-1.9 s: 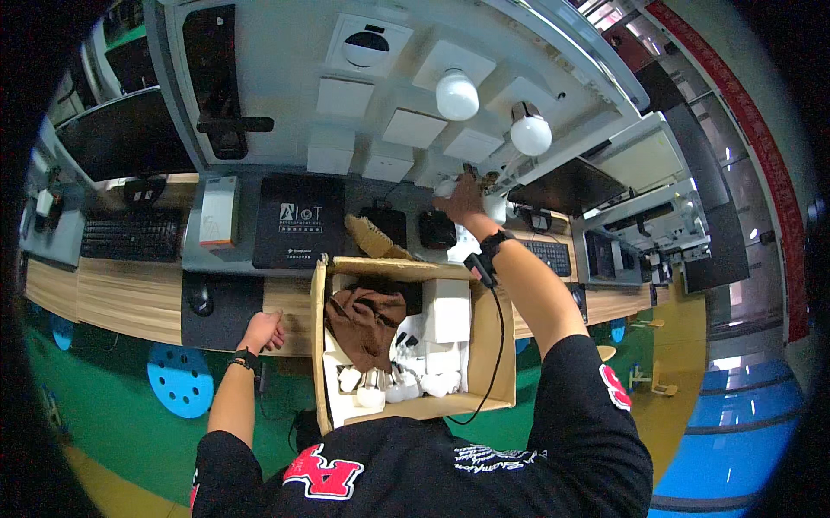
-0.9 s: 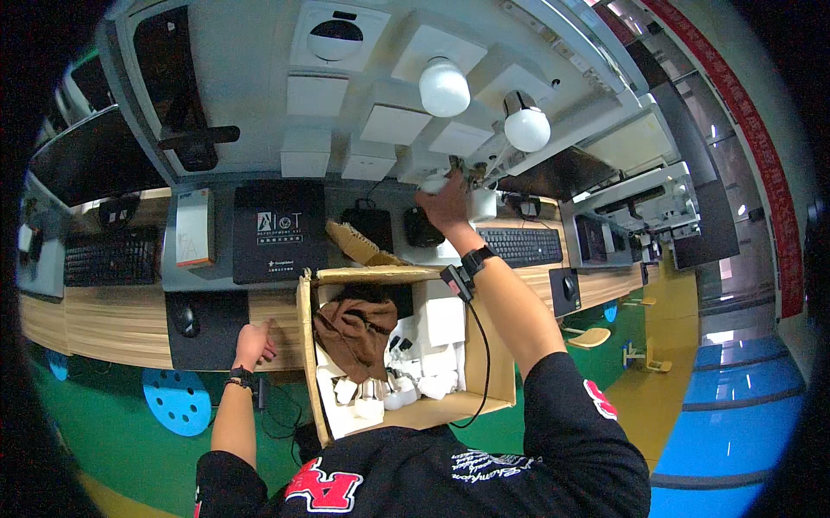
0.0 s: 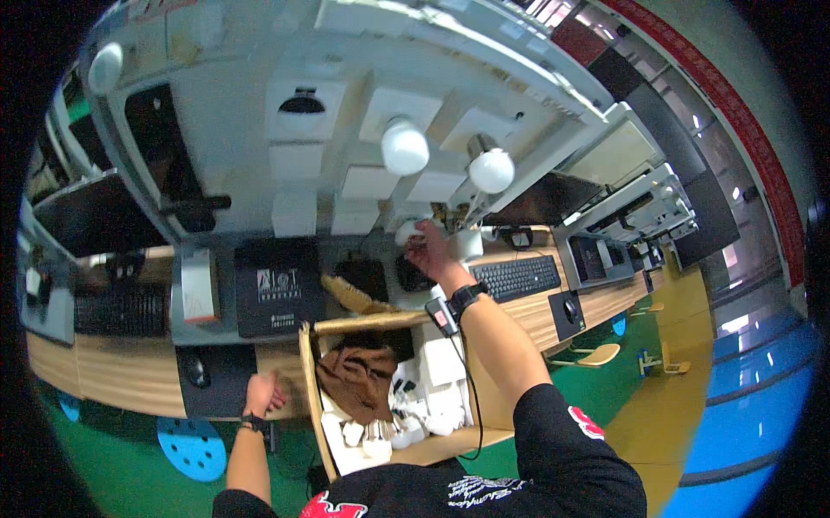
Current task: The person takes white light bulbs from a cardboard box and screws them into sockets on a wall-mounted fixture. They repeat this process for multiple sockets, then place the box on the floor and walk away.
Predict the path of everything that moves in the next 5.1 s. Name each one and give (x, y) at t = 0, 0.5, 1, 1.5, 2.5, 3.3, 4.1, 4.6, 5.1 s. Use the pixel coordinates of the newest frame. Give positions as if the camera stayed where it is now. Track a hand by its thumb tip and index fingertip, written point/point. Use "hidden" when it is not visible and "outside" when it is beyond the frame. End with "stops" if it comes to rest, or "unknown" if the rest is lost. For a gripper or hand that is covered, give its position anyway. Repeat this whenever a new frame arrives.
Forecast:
open cardboard box: (405, 391) (411, 385) (407, 383) (416, 391) (557, 465) (610, 427) (648, 362) (645, 343) (642, 327)
round white smart plug: (410, 234) (424, 229) (428, 227) (428, 235) (428, 235) hidden hidden hidden hidden
left hand: (275, 371)/(279, 392) (323, 395)/(308, 402) (319, 389)/(305, 391) (319, 402)/(305, 398) (540, 441)/(526, 438) (608, 396)/(599, 393) (638, 360)/(629, 365) (640, 344)/(631, 350) (644, 325)/(639, 331)
right hand: (421, 223)/(419, 230) (413, 212)/(409, 223) (429, 207)/(421, 214) (488, 394)/(494, 388) (560, 504)/(554, 507) (610, 467)/(605, 472) (661, 373)/(659, 375) (661, 343)/(658, 343) (656, 326)/(652, 327)

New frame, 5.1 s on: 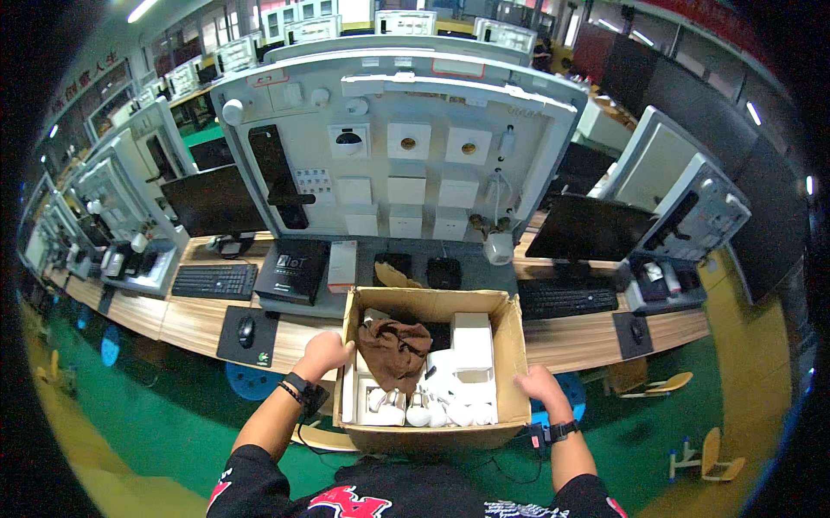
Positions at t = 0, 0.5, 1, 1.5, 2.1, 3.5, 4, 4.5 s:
white light bulb: (456, 413) (463, 411) (469, 386) (466, 257) (493, 256) (470, 158) (411, 155) (408, 153)
left hand: (349, 342)/(336, 348) (457, 418)/(472, 400) (470, 396)/(470, 375) (466, 281)/(470, 247) (337, 310)/(335, 308) (354, 355)/(348, 372) stops
right hand: (515, 377)/(521, 379) (512, 373)/(516, 382) (510, 375)/(513, 384) (514, 361)/(519, 357) (482, 276)/(484, 242) (466, 170)/(468, 154) (402, 166)/(406, 145) (419, 140)/(413, 145)

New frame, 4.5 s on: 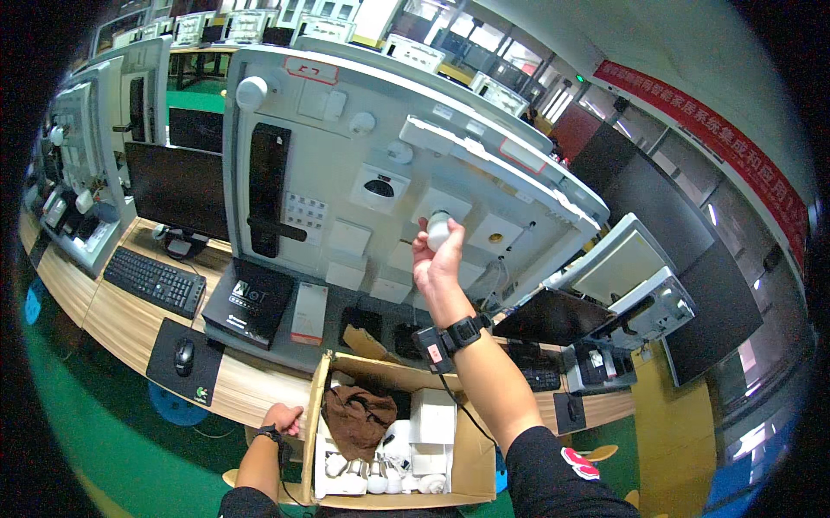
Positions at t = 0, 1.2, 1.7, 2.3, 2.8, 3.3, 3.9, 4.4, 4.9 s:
white light bulb: (438, 229) (443, 234) (444, 236) (435, 237) (441, 233) (451, 235) (452, 240) hidden hidden
right hand: (453, 220)/(440, 220) (463, 223)/(431, 232) (462, 224)/(435, 232) (430, 211)/(429, 234) (450, 210)/(433, 230) (467, 216)/(442, 224) (474, 198)/(451, 202) unknown

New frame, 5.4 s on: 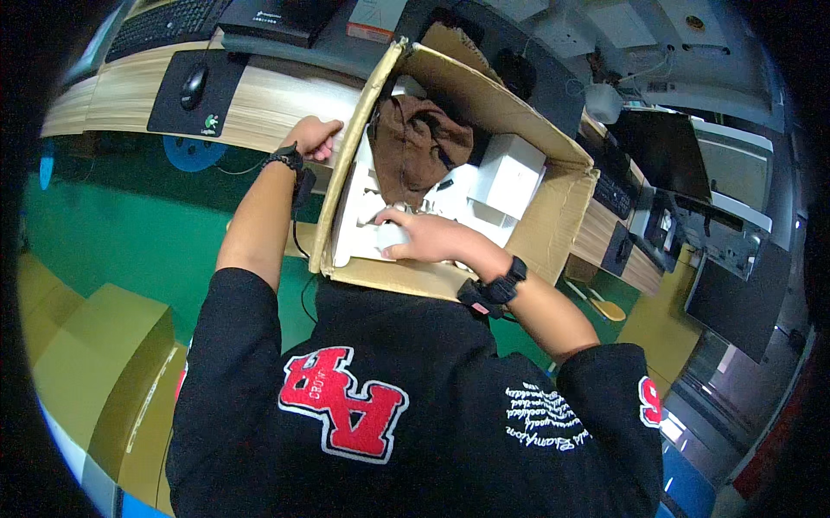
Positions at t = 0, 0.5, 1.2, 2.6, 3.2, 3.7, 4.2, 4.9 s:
white bulb with silver base: (393, 233) (468, 203) (632, 78) (661, 45) (639, 36) (662, 50) (660, 35) (641, 18)
left hand: (340, 124)/(327, 146) (342, 140)/(335, 161) (329, 137)/(320, 158) (333, 140)/(325, 161) (331, 144)/(325, 162) (337, 137)/(328, 159) (326, 144)/(316, 165) (631, 33)/(593, 23)
right hand: (386, 258)/(381, 224) (467, 230)/(461, 195) (626, 87)/(650, 70) (699, 52)/(657, 42) (648, 22)/(625, 24) (658, 30)/(661, 48) (647, 14)/(648, 26) (664, 19)/outside

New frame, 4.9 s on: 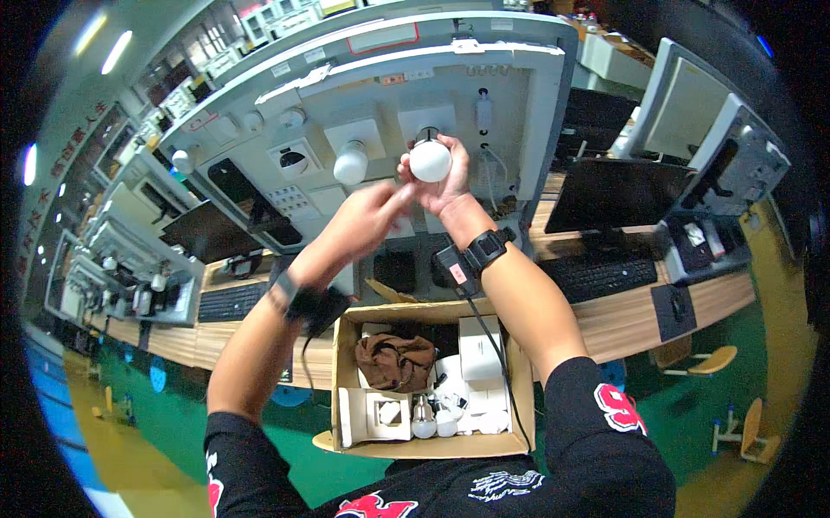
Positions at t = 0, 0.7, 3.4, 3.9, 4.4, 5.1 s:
left hand: (403, 201)/(393, 215) (435, 180)/(413, 164) unknown
right hand: (439, 136)/(412, 146) (522, 276)/(525, 260) (514, 378)/(522, 343) (511, 378)/(522, 344) (511, 379)/(520, 346) (511, 386)/(522, 349)

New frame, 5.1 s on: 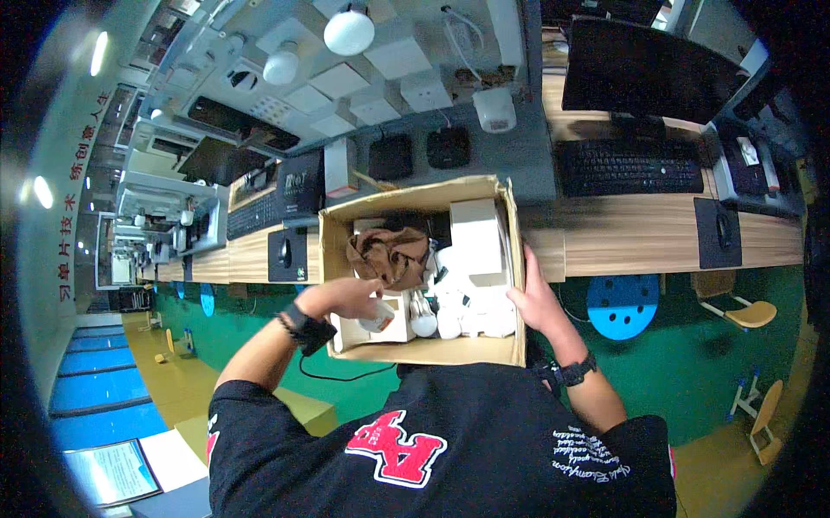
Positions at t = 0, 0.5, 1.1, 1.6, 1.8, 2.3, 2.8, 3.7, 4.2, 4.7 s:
open cardboard box: (423, 275) (423, 271) (427, 266) (428, 265) (428, 266) (428, 264) (426, 266) (426, 272) (426, 263) (459, 273)
round white smart plug: (376, 315) (442, 122) (436, 108) (443, 107) (445, 109) (441, 104) (442, 100) (434, 98) stops
left hand: (379, 306)/(379, 288) (436, 129)/(440, 107) (415, 121)/(434, 105) (420, 117)/(439, 103) (423, 119)/(442, 107) (422, 119)/(438, 102) (431, 111)/(444, 97) (427, 106)/(431, 77) (337, 216)/(309, 221) (368, 300)/(357, 309)
right hand: (509, 287)/(528, 244) (504, 291)/(529, 247) (503, 301)/(527, 255) (507, 300)/(529, 255) (507, 299)/(528, 255) (505, 298)/(528, 253) (510, 298)/(528, 254) (511, 295)/(531, 251) (518, 306)/(535, 302) (550, 314)/(555, 311)

